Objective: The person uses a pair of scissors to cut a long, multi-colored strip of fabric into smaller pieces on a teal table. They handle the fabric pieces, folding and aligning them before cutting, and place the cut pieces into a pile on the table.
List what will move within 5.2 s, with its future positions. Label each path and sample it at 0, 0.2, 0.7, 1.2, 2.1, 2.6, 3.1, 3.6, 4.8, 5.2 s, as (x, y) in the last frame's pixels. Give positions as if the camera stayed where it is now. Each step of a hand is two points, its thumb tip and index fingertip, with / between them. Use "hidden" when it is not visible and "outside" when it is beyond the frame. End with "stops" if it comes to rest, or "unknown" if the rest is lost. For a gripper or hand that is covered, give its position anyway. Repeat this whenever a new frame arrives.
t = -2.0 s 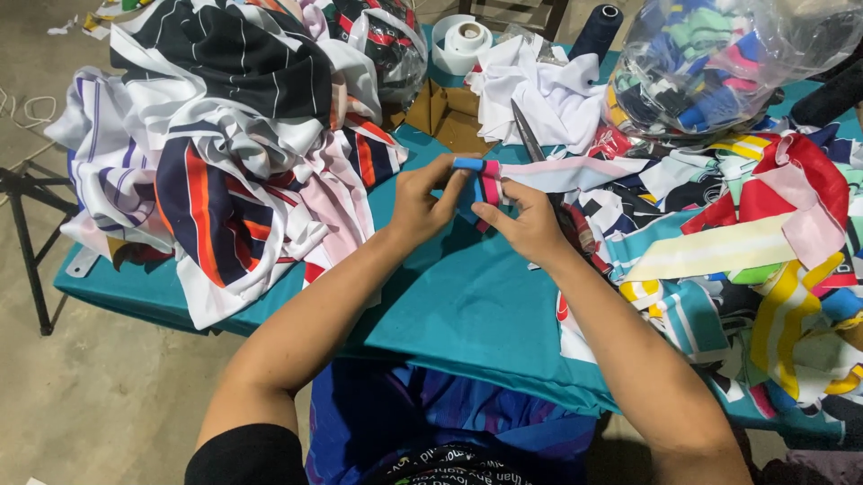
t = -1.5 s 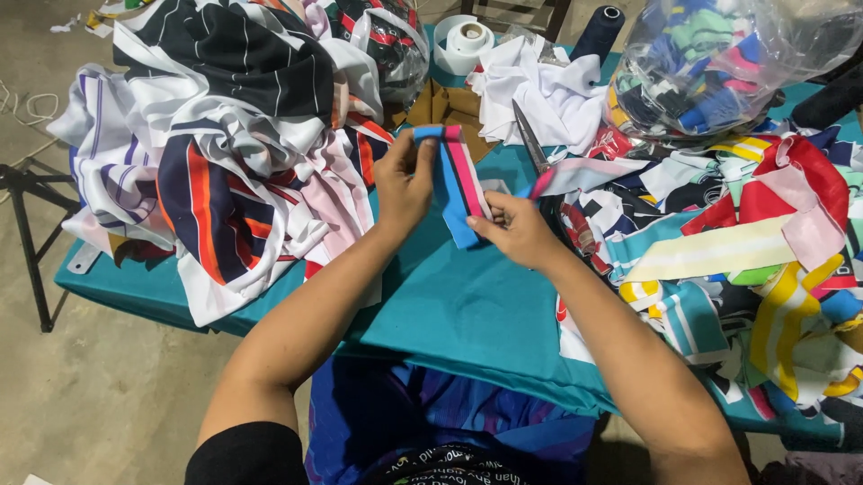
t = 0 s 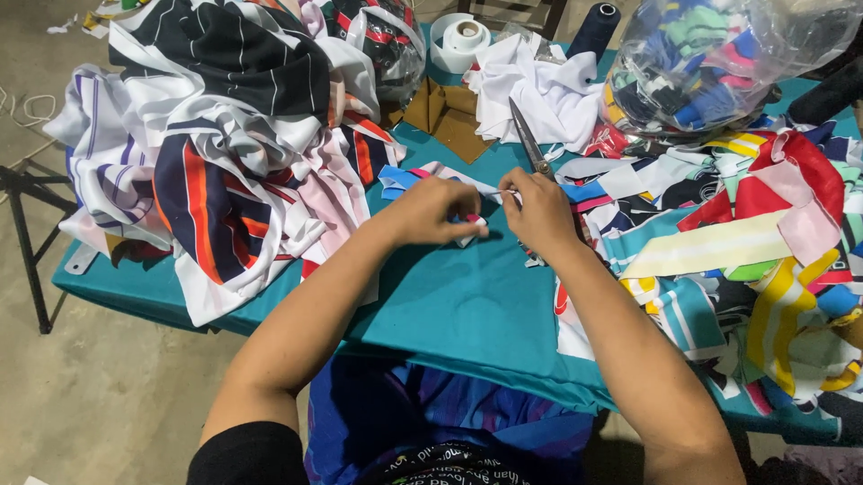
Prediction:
blue and pink striped fabric strip: (452, 176) (446, 174) (474, 193) (493, 203) (485, 198) (481, 199) (488, 198) (457, 181) (480, 165) (472, 165)
left hand: (485, 231)/(478, 218) (477, 227)/(480, 221) (477, 170)/(467, 158) (491, 194)/(460, 222) (479, 173)/(466, 206) (482, 174)/(466, 208) (486, 192)/(482, 175) (429, 149)/(432, 143) (469, 212)/(475, 203) (479, 198)/(489, 196)
right hand: (506, 195)/(503, 190) (506, 187)/(503, 186) (462, 224)/(472, 214) (423, 261)/(429, 252) (447, 230)/(442, 220) (513, 189)/(503, 162) (530, 183)/(536, 137) (515, 193)/(520, 178) (553, 165)/(556, 150) (546, 155)/(533, 146)

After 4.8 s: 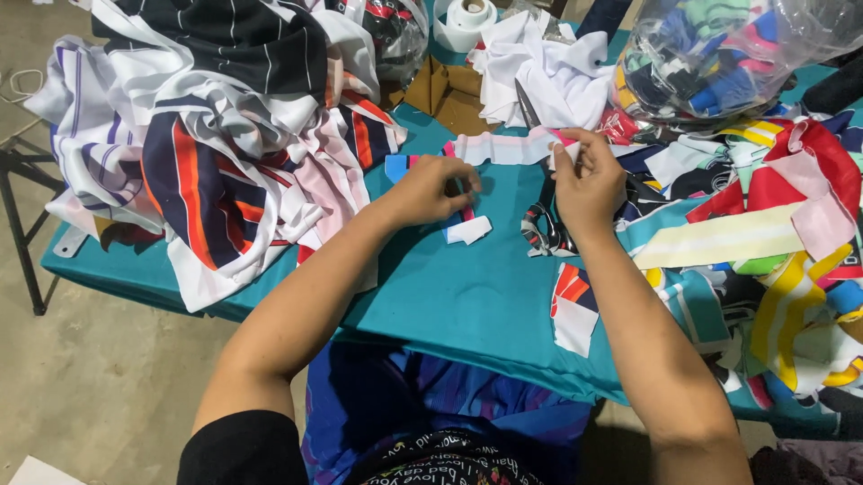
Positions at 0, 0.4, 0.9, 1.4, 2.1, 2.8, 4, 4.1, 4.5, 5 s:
blue and pink striped fabric strip: (485, 148) (477, 148) (467, 152) (436, 151) (419, 146) stops
left hand: (473, 197)/(479, 188) (483, 183)/(494, 181) (429, 193)/(425, 183) (369, 125)/(373, 118) (501, 185)/(495, 184) (500, 175)/(512, 177) (489, 175)/(485, 170) (493, 180)/(489, 176) (505, 200)/(503, 195) (504, 207)/(499, 202)
right hand: (561, 150)/(565, 134) (554, 140)/(542, 130) (545, 147)/(534, 144) (546, 148)/(536, 144) (522, 163)/(518, 163) (518, 186)/(502, 156) (513, 165)/(531, 124) (521, 163)/(547, 120) (529, 184)/(550, 139) (564, 175)/(600, 125)

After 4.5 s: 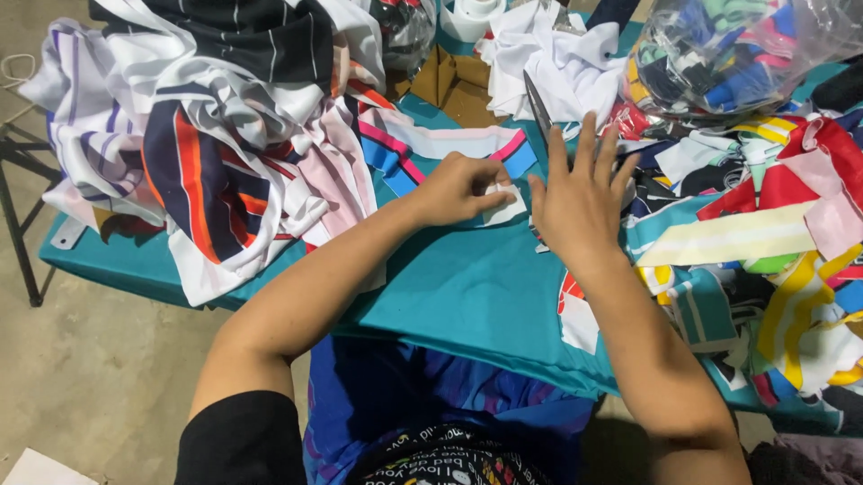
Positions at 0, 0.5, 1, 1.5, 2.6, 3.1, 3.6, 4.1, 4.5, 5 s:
blue and pink striped fabric strip: (421, 140) (419, 140) (412, 140) (415, 140) (412, 139) (413, 138) (523, 159) (505, 167) (557, 177) (557, 188)
left hand: (511, 194)/(508, 189) (510, 201)/(504, 196) (505, 196)/(500, 192) (506, 199)/(491, 200) (500, 174)/(501, 168) (498, 178)/(500, 152) (480, 169)/(478, 173) (375, 179)/(388, 184) (400, 184)/(399, 184) (458, 240)/(464, 225)
right hand: (535, 178)/(557, 132) (573, 169)/(613, 117) (561, 177)/(573, 153) (439, 232)/(482, 131) (498, 173)/(510, 200) (521, 151)/(516, 164) (658, 124)/(650, 125) (650, 116)/(644, 114) (722, 125)/(718, 122) (676, 150)/(673, 154)

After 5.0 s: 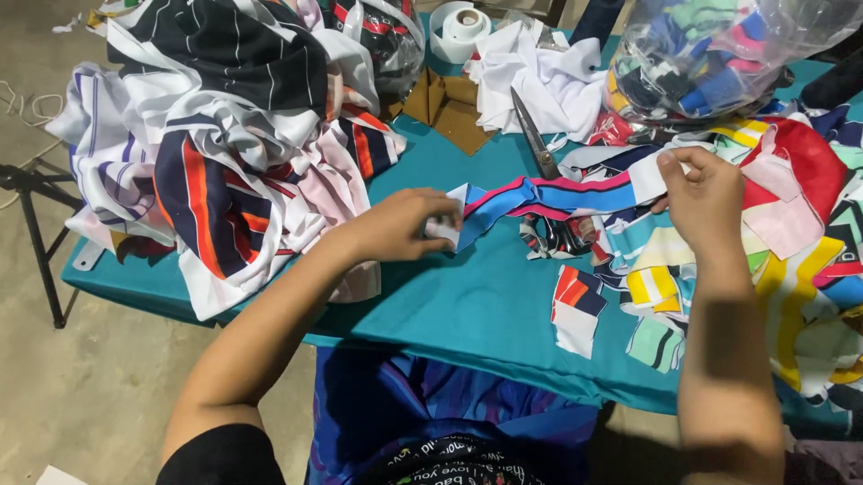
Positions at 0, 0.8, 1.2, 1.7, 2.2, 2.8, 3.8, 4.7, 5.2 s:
blue and pink striped fabric strip: (546, 197) (519, 161) (521, 171) (509, 146) (517, 170) (535, 182) (549, 190) (490, 191) (459, 195)
left hand: (451, 248)/(456, 234) (392, 121)/(374, 135) (397, 139)/(391, 137) (356, 138)/(373, 126) (353, 164)/(370, 152) (411, 193)/(394, 185) (401, 179)/(408, 178) (394, 180)/(396, 181) (410, 187)/(407, 178)
right hand: (661, 156)/(659, 160) (679, 151)/(677, 150) (675, 153)/(670, 159) (682, 161)/(661, 166) (671, 162)/(668, 144) (684, 156)/(681, 160) (710, 146)/(693, 155) (403, 179)/(402, 189) (531, 163)/(494, 148)

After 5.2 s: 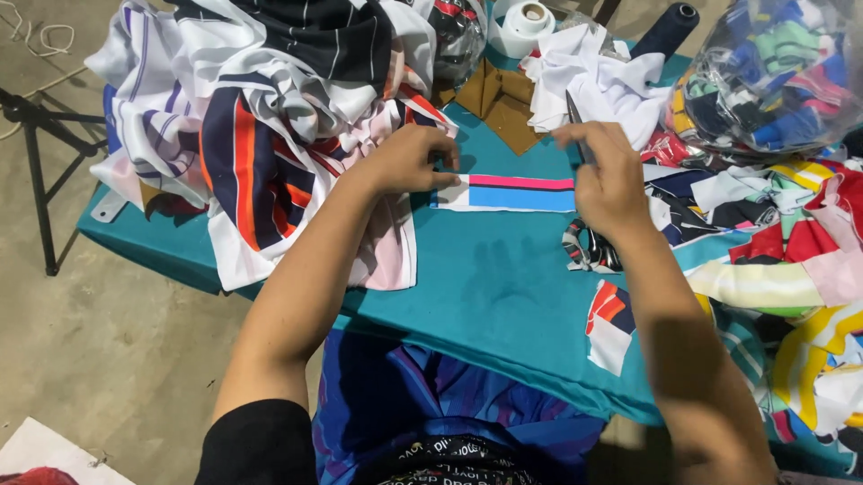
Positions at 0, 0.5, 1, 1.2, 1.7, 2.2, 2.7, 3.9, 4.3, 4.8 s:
blue and pink striped fabric strip: (510, 193) (502, 193) (503, 195) (504, 195) (536, 190) (536, 198) (525, 196) (508, 193) stops
left hand: (460, 178)/(458, 168) (450, 194)/(452, 180) (445, 216)/(442, 201) (447, 208)/(444, 197) (451, 202)/(445, 197) (450, 174)/(447, 158) (455, 165)/(445, 166) (456, 196)/(461, 174) (454, 197)/(454, 180) (457, 186)/(460, 174)
right hand: (595, 170)/(560, 150) (548, 175)/(553, 179) (540, 191)/(542, 183) (540, 191)/(541, 184) (475, 213)/(476, 206) (455, 190)/(458, 194) (432, 208)/(442, 205) (577, 184)/(577, 185) (571, 184)/(566, 181) (568, 188)/(566, 181)

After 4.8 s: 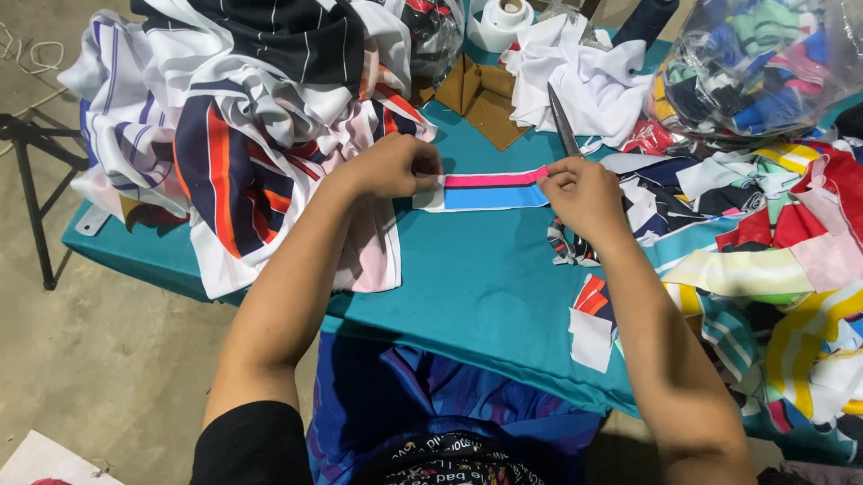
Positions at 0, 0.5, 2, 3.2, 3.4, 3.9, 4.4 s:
blue and pink striped fabric strip: (485, 191) (496, 193) (515, 187) (508, 196) (506, 196) (483, 205) (450, 223)
left hand: (440, 185)/(443, 174) (438, 203)/(439, 197) (480, 195)/(481, 182) (447, 209)/(435, 214) (446, 213)/(430, 218) (443, 214)/(428, 218) (432, 208)/(422, 214)
right hand: (553, 185)/(551, 177) (574, 175)/(570, 167) (573, 167)/(571, 160) (578, 166)/(576, 160) (579, 165)/(578, 158) (518, 169)/(517, 165) (449, 208)/(447, 211)

